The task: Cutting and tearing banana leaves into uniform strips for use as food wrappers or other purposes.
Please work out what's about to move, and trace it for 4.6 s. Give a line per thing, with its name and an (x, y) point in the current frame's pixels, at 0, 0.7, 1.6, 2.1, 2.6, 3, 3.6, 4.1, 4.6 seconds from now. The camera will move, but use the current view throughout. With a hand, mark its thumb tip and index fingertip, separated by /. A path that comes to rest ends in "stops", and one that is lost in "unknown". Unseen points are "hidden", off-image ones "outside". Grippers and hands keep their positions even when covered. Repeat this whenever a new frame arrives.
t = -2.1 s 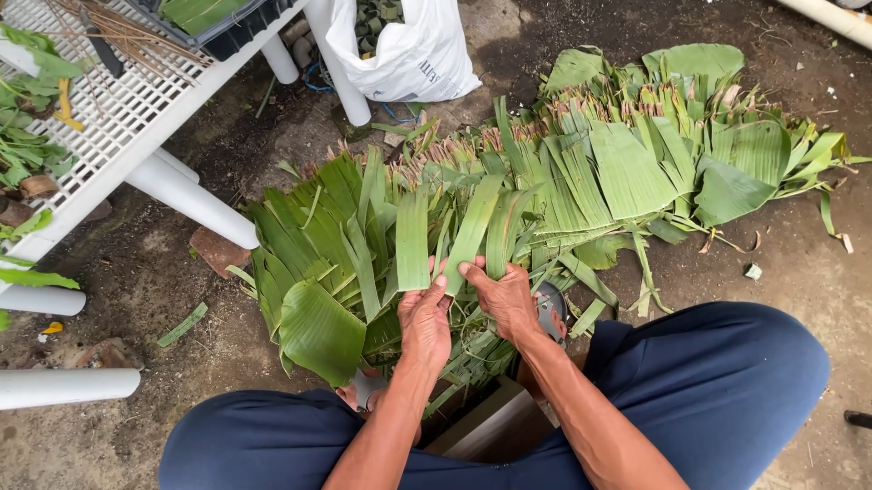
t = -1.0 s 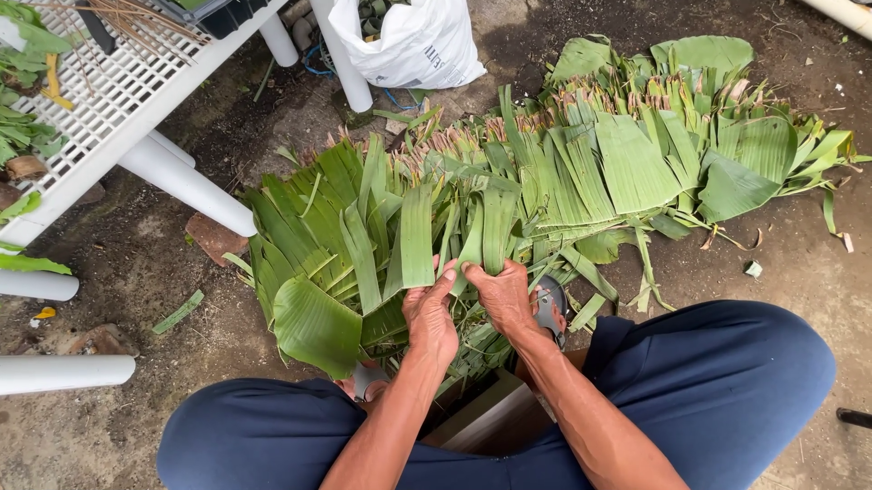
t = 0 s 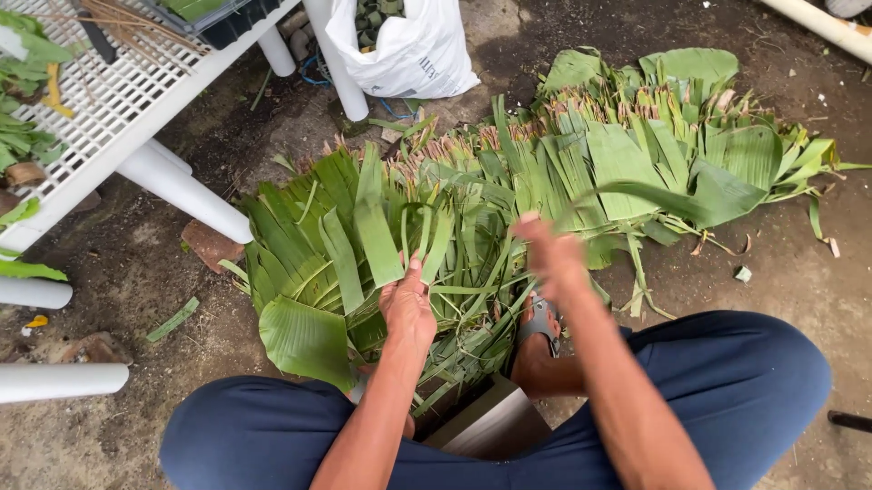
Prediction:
stack of wide banana leaf strips: (386, 241) (390, 239) (417, 238) (415, 241) (413, 244) (390, 214) (412, 230) (406, 217) (405, 227)
bunch of narrow banana leaf strips: (606, 195) (544, 206) (492, 231) (480, 230) (502, 224) (533, 212) (519, 177) (513, 205) (503, 211)
left hand: (414, 267)/(405, 264) (423, 272)/(420, 264) (441, 273)/(433, 264) (437, 272)/(431, 259) (410, 269)/(409, 264) (403, 264)/(398, 255) (416, 264)/(409, 284) (408, 274)/(408, 273) (424, 270)/(427, 253)
right hand: (539, 217)/(543, 234) (514, 221)/(518, 225) (456, 277)/(455, 276) (435, 291)/(461, 281) (460, 276)/(482, 270) (532, 199)/(512, 218) (501, 212)/(482, 230) (499, 221)/(494, 239) (464, 258)/(475, 257)

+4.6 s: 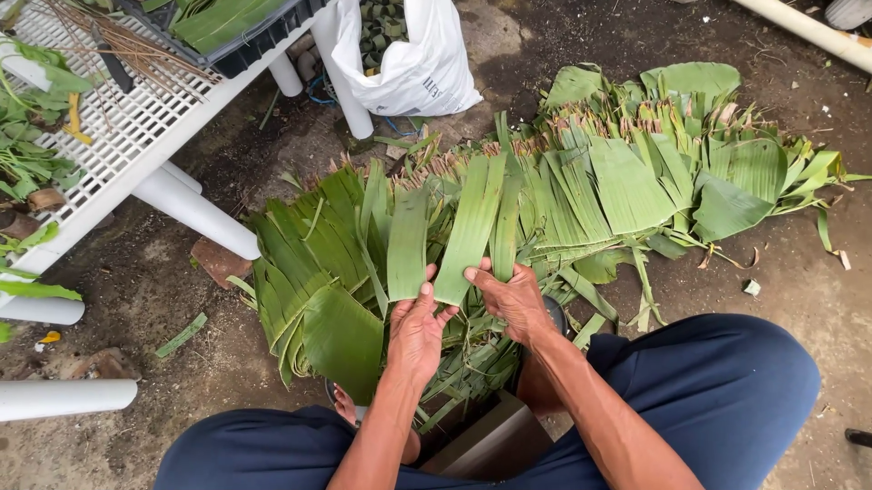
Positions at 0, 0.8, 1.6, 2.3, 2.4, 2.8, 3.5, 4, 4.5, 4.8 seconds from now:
stack of wide banana leaf strips: (409, 245) (414, 245) (412, 245) (410, 251) (412, 250) (412, 249) (412, 250) (416, 269) (426, 266) (410, 265)
bunch of narrow banana leaf strips: (505, 229) (501, 240) (500, 237) (494, 240) (494, 240) (495, 240) (495, 241) (538, 206) (526, 248) (507, 252)
left hand: (428, 287)/(431, 270) (446, 290)/(434, 274) (441, 294)/(430, 270) (442, 293)/(430, 270) (443, 293)/(431, 270) (444, 292)/(433, 270) (445, 293)/(433, 270) (437, 300)/(427, 278) (435, 289)/(426, 281) (428, 288)/(425, 286)
right hand: (468, 275)/(479, 274) (470, 276)/(482, 281) (468, 278)/(480, 280) (466, 282)/(477, 283) (467, 282)/(477, 283) (468, 281)/(478, 284) (467, 280)/(475, 284) (513, 226)/(513, 233) (487, 264)/(497, 271) (470, 274)/(479, 275)

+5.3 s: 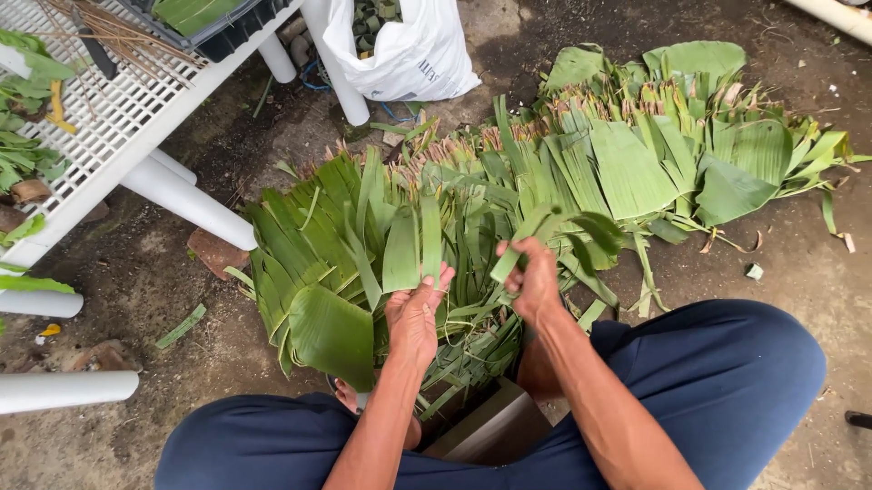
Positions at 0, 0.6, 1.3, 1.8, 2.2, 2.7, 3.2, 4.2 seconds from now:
stack of wide banana leaf strips: (410, 248) (407, 250) (409, 252) (424, 255) (421, 256) (428, 251) (407, 247) (387, 240)
bunch of narrow banana leaf strips: (542, 227) (482, 231) (482, 228) (484, 225) (479, 226) (490, 222) (615, 199) (567, 203)
left hand: (430, 277)/(427, 271) (431, 278)/(427, 269) (434, 281)/(430, 269) (443, 282)/(440, 271) (437, 282)/(433, 273) (440, 280)/(440, 271) (422, 268)/(424, 262) (388, 274)/(402, 270)
right hand: (521, 234)/(507, 237) (462, 256)/(455, 262) (454, 266)/(454, 265) (456, 270)/(458, 269) (453, 273)/(457, 275) (464, 256)/(468, 260) (552, 213)/(559, 223) (526, 213)/(528, 225)

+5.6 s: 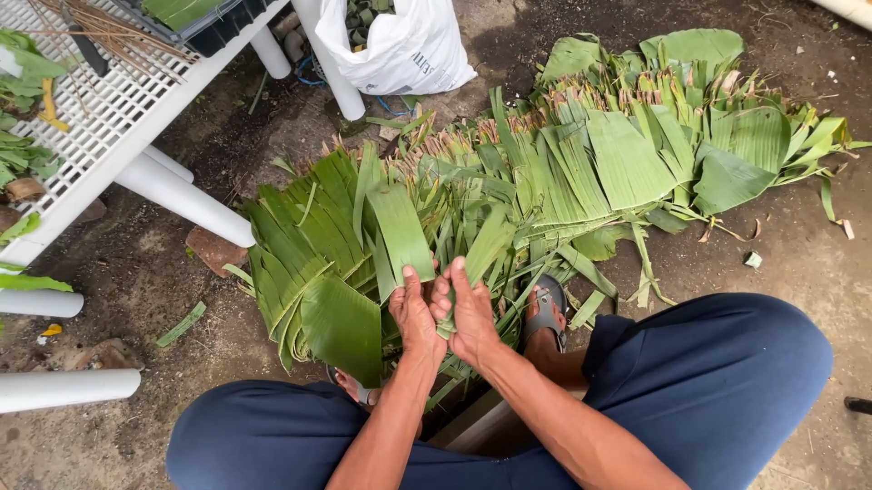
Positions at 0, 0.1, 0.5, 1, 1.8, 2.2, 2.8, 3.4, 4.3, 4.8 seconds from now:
stack of wide banana leaf strips: (402, 234) (404, 233) (418, 231) (440, 236) (402, 224) (388, 234) (404, 239) (406, 238) (433, 245) (413, 221)
bunch of narrow banana leaf strips: (488, 248) (490, 248) (490, 234) (492, 219) (532, 223) (489, 262) (489, 248) (519, 231) (555, 197) (535, 180)
left hand: (404, 262)/(429, 287) (406, 260)/(424, 283) (412, 266)/(420, 282) (415, 266)/(422, 267) (407, 264)/(409, 266) (399, 269)/(405, 268) (403, 275)/(409, 270) (406, 278)/(407, 270) (397, 273)/(405, 264) (390, 257)/(391, 245)
right hand: (472, 252)/(455, 263) (474, 252)/(457, 268) (474, 244)/(460, 263) (450, 261)/(455, 262) (523, 223)/(505, 236) (460, 259)/(444, 273) (463, 249)/(452, 251) (503, 231)/(487, 245) (512, 216)/(487, 229) (517, 193)/(498, 204)

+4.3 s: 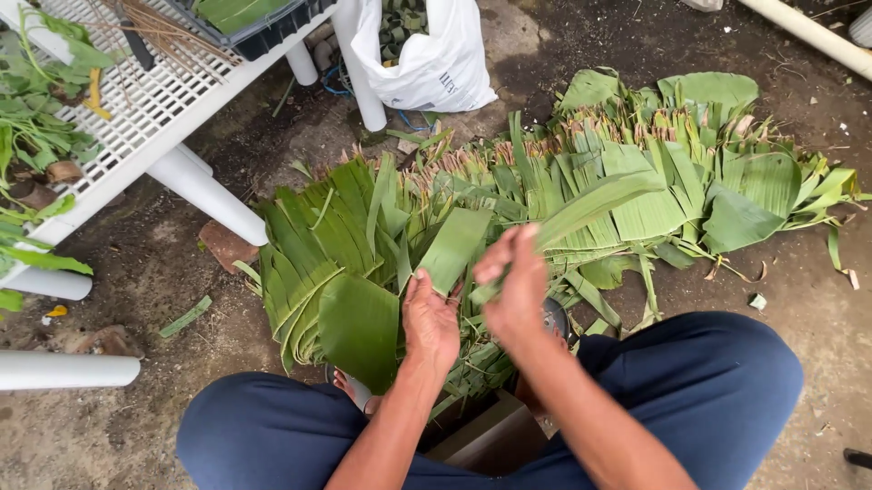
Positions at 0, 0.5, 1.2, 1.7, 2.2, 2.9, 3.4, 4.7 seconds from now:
stack of wide banana leaf strips: (451, 249) (435, 224) (458, 233) (440, 234) (447, 227) (447, 224) (445, 223) (443, 231)
bunch of narrow banana leaf strips: (579, 212) (561, 194) (502, 217) (516, 209) (516, 205) (516, 204) (525, 212) (502, 213)
left hand: (414, 273)/(422, 266) (411, 257)/(411, 245) (436, 271)/(433, 258) (440, 265)/(436, 250) (458, 273)/(439, 249) (452, 273)/(434, 249) (446, 271)/(428, 248) (454, 280)/(434, 256)
right hand: (534, 227)/(509, 238) (543, 205)/(523, 214) (469, 256)/(473, 265) (482, 255)/(490, 257) (483, 261)/(493, 263) (506, 233)/(489, 249) (502, 234)/(486, 244) (475, 268)/(486, 275)

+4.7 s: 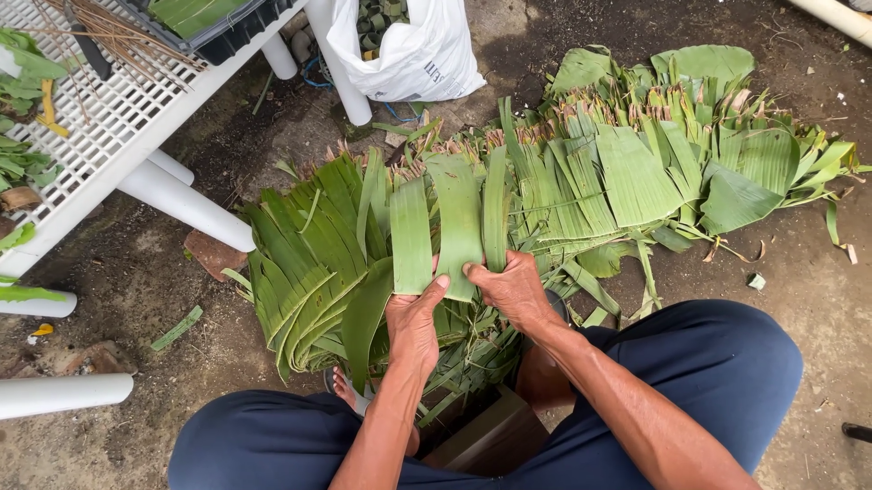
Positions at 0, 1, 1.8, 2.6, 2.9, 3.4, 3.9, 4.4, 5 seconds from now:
stack of wide banana leaf strips: (435, 231) (411, 228) (423, 235) (426, 237) (427, 234) (433, 237) (422, 239) stops
bunch of narrow banana leaf strips: (495, 211) (547, 200) (517, 228) (551, 216) (532, 198) (504, 211) stops
left hand: (449, 281)/(428, 257) (428, 264)/(415, 245) (443, 273)/(432, 250) (444, 277)/(432, 258) (443, 277)/(432, 260) (449, 278)/(440, 261) stops
right hand: (469, 268)/(480, 275) (543, 220)/(529, 230) (482, 249)/(485, 258) (529, 224)/(513, 223) (503, 235)/(483, 239) (470, 264)/(472, 263) (473, 262)/(481, 264) (471, 265)/(481, 268) (474, 262)/(479, 261)

